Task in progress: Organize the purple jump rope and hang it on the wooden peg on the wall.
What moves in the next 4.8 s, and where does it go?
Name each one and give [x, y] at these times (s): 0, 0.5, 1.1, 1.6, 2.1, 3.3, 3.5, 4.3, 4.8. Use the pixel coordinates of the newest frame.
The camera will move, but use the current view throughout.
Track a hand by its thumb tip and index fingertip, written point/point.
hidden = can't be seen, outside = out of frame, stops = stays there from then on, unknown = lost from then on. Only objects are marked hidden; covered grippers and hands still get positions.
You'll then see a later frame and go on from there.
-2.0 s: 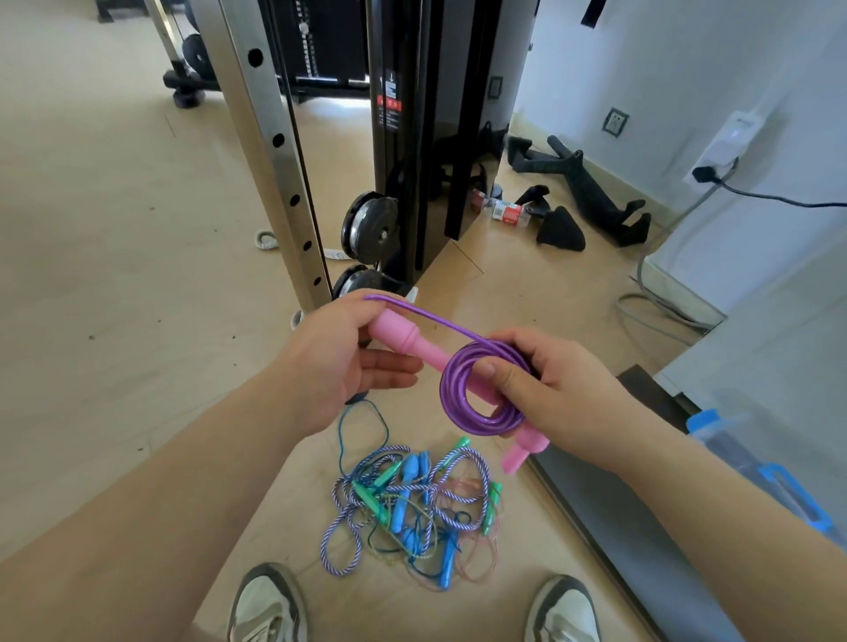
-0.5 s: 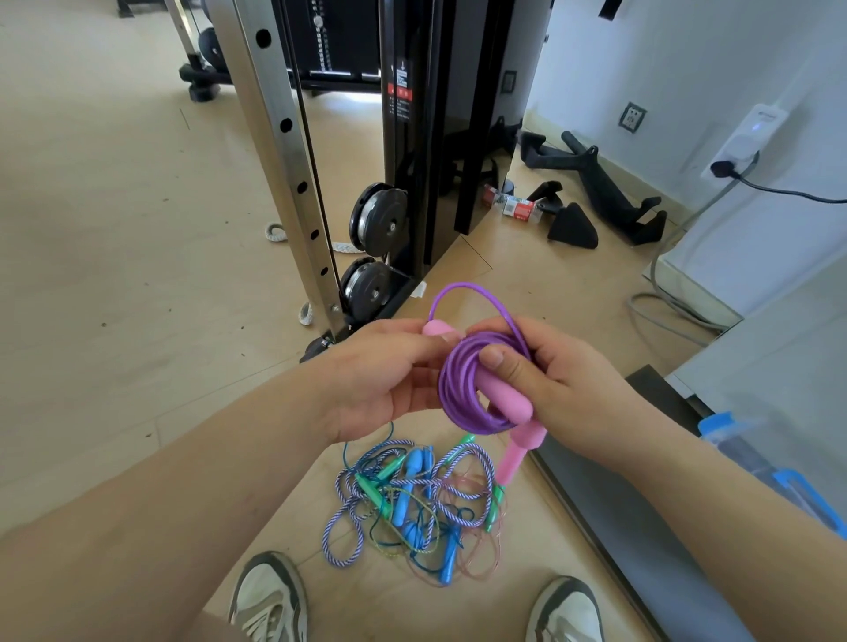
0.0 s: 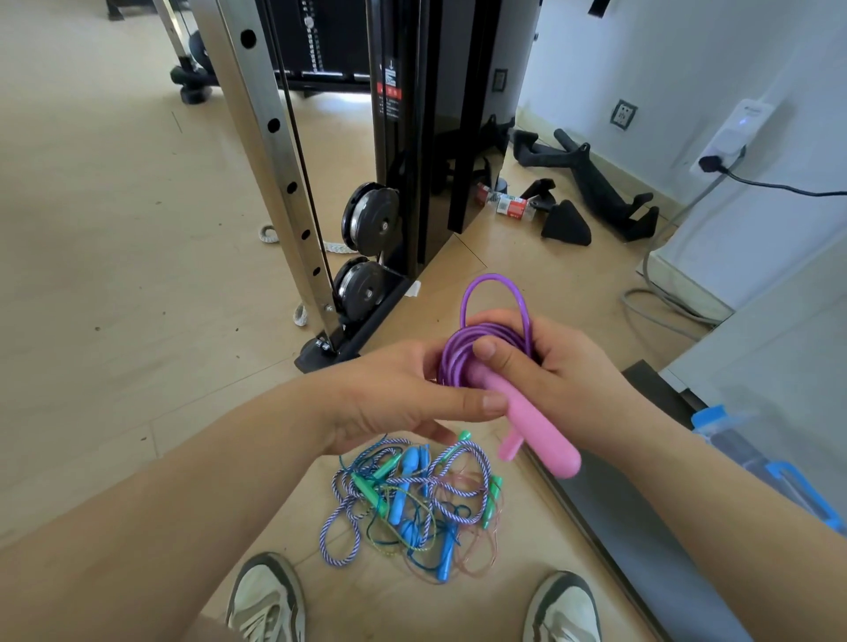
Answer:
purple jump rope with pink handles: [487, 364] [494, 367] [509, 368] [479, 390] [471, 398] [448, 366] [454, 374] [478, 375] [476, 384]
left hand: [499, 418]/[501, 382] [465, 389]/[453, 339] [412, 350]/[406, 338] [448, 404]/[472, 328] [477, 393]/[481, 390] [427, 353]/[424, 368] [445, 365]/[440, 376] [486, 404]/[492, 361] [475, 403]/[496, 365]
right hand: [475, 340]/[462, 341] [485, 339]/[502, 329] [497, 351]/[517, 339] [464, 370]/[465, 366] [474, 384]/[495, 373] [529, 395]/[495, 366] [519, 345]/[497, 343] [543, 292]/[552, 288] [505, 359]/[515, 324]

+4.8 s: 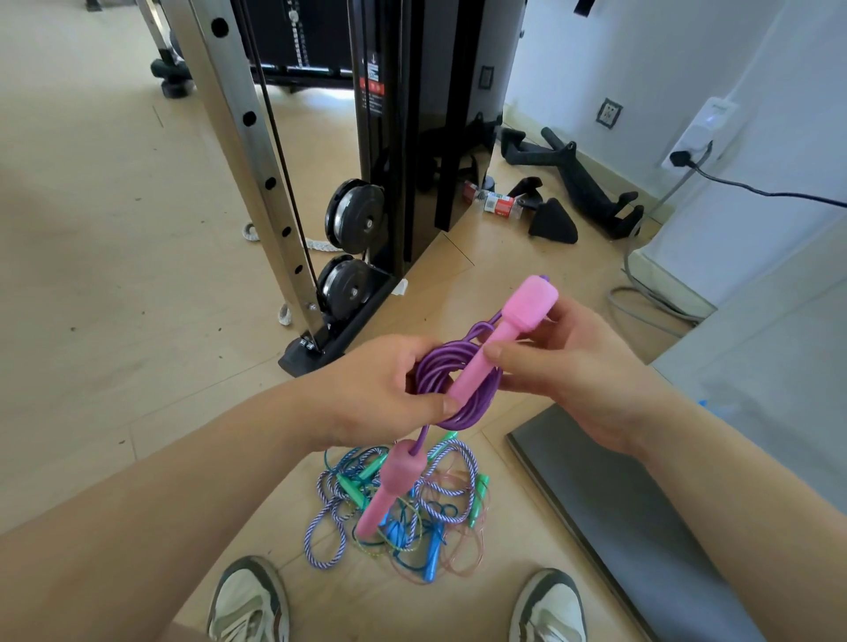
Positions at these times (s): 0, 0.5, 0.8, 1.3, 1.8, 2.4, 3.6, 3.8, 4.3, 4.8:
purple jump rope with pink handles: [457, 383] [459, 369] [456, 361] [439, 363] [451, 374] [448, 352] [457, 388] [488, 352] [649, 135] hidden
left hand: [456, 402]/[476, 364] [471, 379]/[465, 361] [458, 372]/[447, 360] [437, 361]/[438, 358] [468, 379]/[445, 362] [448, 348]/[440, 335] [466, 385]/[463, 364] [492, 366]/[490, 332] [614, 142]/[664, 106] unknown
right hand: [485, 357]/[496, 322] [494, 342]/[508, 299] [471, 366]/[474, 320] [461, 338]/[475, 335] [464, 363]/[465, 330] [490, 399]/[448, 343] [467, 385]/[456, 357] [499, 342]/[492, 340] [676, 64]/[613, 135] unknown

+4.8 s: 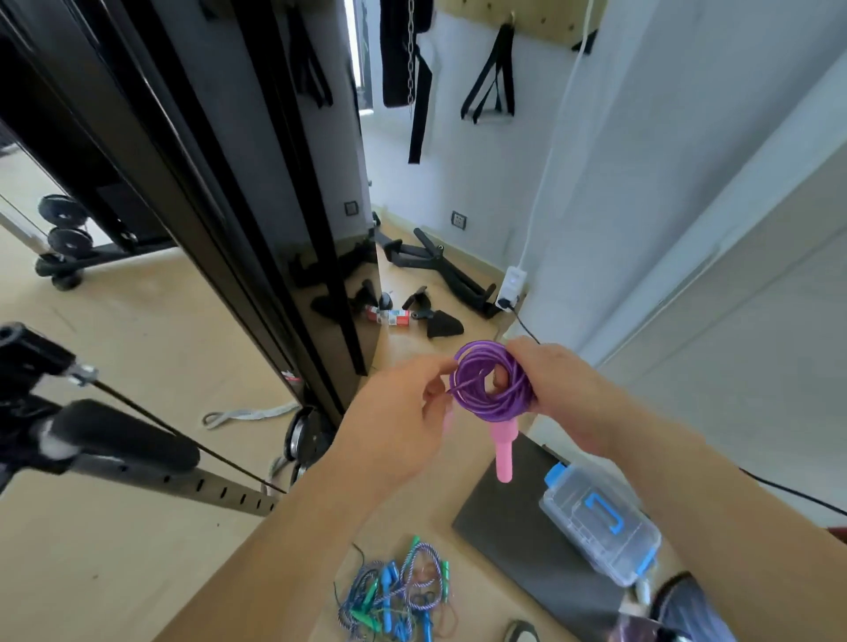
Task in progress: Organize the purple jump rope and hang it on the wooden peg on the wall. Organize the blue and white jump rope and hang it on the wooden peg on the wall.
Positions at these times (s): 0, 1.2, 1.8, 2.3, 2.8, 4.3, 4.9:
purple jump rope with pink handles: [491, 384] outside outside outside outside outside hidden
left hand: [443, 391]/[463, 361] outside outside outside outside outside [371, 185]/[372, 185]
right hand: [503, 348]/[494, 387] outside outside outside outside outside [379, 145]/[384, 147]

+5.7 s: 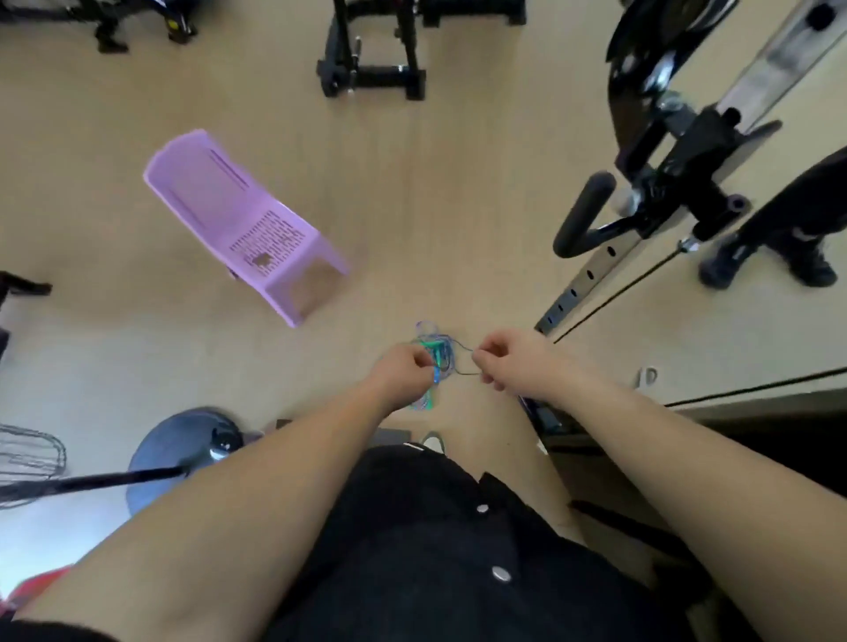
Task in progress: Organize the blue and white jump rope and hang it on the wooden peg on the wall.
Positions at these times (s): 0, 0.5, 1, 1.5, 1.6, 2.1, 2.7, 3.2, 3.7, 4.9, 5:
blue and white striped jump rope with blue handles: [437, 355] [437, 355] [437, 355] [437, 355] [437, 355] [437, 355] [437, 355] [437, 355] [418, 355] [411, 338] [410, 328]
thin pink jump rope with green handles: hidden hidden hidden hidden hidden [391, 340] [391, 340] [391, 340] [391, 340] [390, 336] [391, 322]
left hand: [423, 377]/[431, 381] [340, 290]/[347, 290] [307, 143]/[319, 148] [414, 96]/[424, 106] [432, 103]/[443, 112] [441, 162]/[446, 179] [408, 305]/[409, 311] [414, 327]/[417, 334] [419, 338]/[421, 345] [416, 330]/[425, 340] [412, 328]/[430, 337]
right hand: [476, 354]/[479, 370] [388, 257]/[393, 270] [353, 133]/[353, 142] [453, 101]/[450, 111] [470, 111]/[466, 120] [452, 191]/[441, 189] [405, 340]/[396, 338] [406, 366]/[408, 370] [406, 364]/[407, 366] [421, 349]/[413, 348] [427, 335]/[418, 334]

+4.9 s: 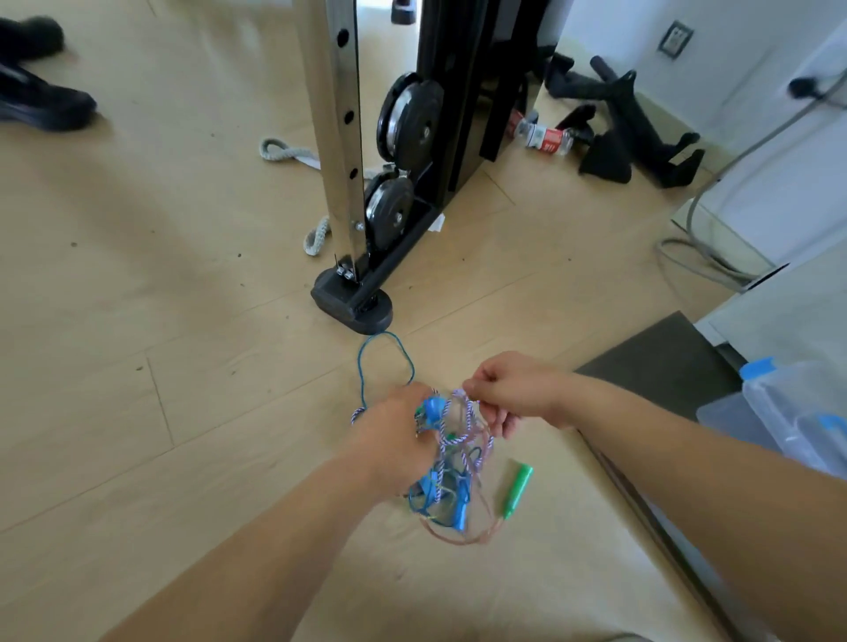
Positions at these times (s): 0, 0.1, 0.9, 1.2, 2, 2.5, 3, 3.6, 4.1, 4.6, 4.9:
blue and white striped jump rope with blue handles: [447, 434] [448, 429] [416, 494] [429, 496] [451, 493] [454, 430] [456, 389] [548, 378] [568, 298] [555, 335] [586, 234]
thin pink jump rope with green handles: [487, 483] [485, 482] [507, 419] [524, 421] [521, 432] [566, 371] [563, 363] [613, 569] stops
left hand: [426, 428]/[432, 397] [442, 424]/[435, 369] [479, 276]/[471, 342] [495, 271]/[487, 345] [484, 201]/[526, 228] [471, 240]/[488, 267] [437, 317]/[449, 324] [558, 220]/[584, 234] [472, 402]/[513, 338] [532, 255]/[534, 298] [495, 171]/[530, 216]
right hand: [464, 387]/[474, 404] [450, 359]/[464, 378] [499, 336]/[459, 346] [486, 402]/[480, 339] [495, 412]/[471, 397] [549, 292]/[552, 338] [591, 316]/[588, 369] [494, 487]/[448, 337] [566, 239]/[553, 312] [542, 459]/[491, 423] [582, 312]/[566, 352]

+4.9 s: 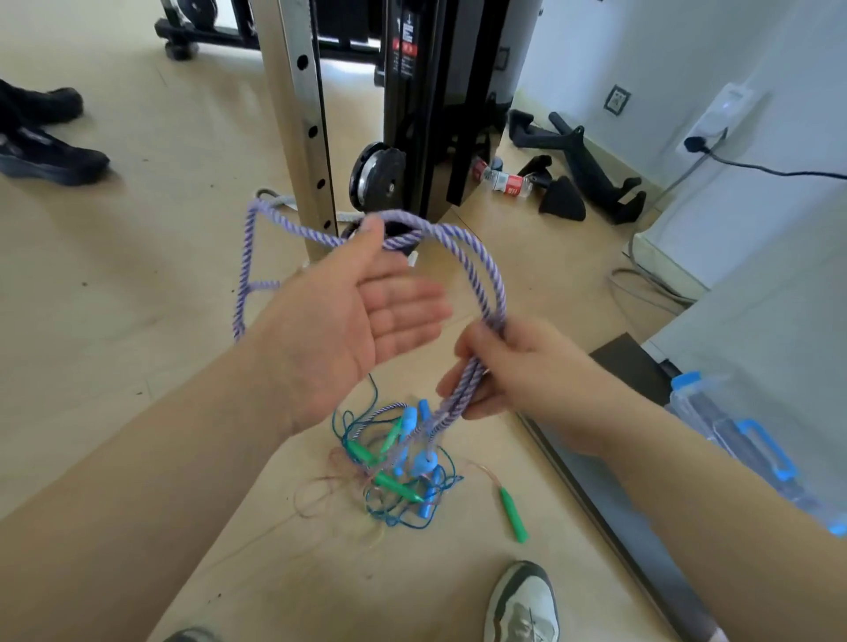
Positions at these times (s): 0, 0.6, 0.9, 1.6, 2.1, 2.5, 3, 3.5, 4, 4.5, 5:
blue and white striped jump rope with blue handles: [457, 278] [466, 329] [443, 324] [443, 357] [442, 327] [455, 330] [422, 372] [455, 409] [451, 410] [430, 396] [475, 388]
left hand: [391, 242]/[422, 267] [466, 368]/[476, 385] [402, 250]/[425, 257] [414, 334]/[431, 352] [387, 314]/[399, 297] [403, 325]/[409, 354] [351, 246]/[392, 284] [444, 399]/[444, 407] [423, 428]/[409, 407] [412, 367]/[420, 385] [445, 434]/[409, 453]
right hand: [467, 329]/[458, 358] [550, 257]/[497, 292] [454, 373]/[427, 386] [476, 343]/[455, 363] [456, 312]/[438, 336] [498, 276]/[471, 285] [428, 383]/[417, 398] [451, 312]/[437, 351] [460, 339]/[431, 372] [442, 354]/[419, 389] [517, 287]/[494, 304]

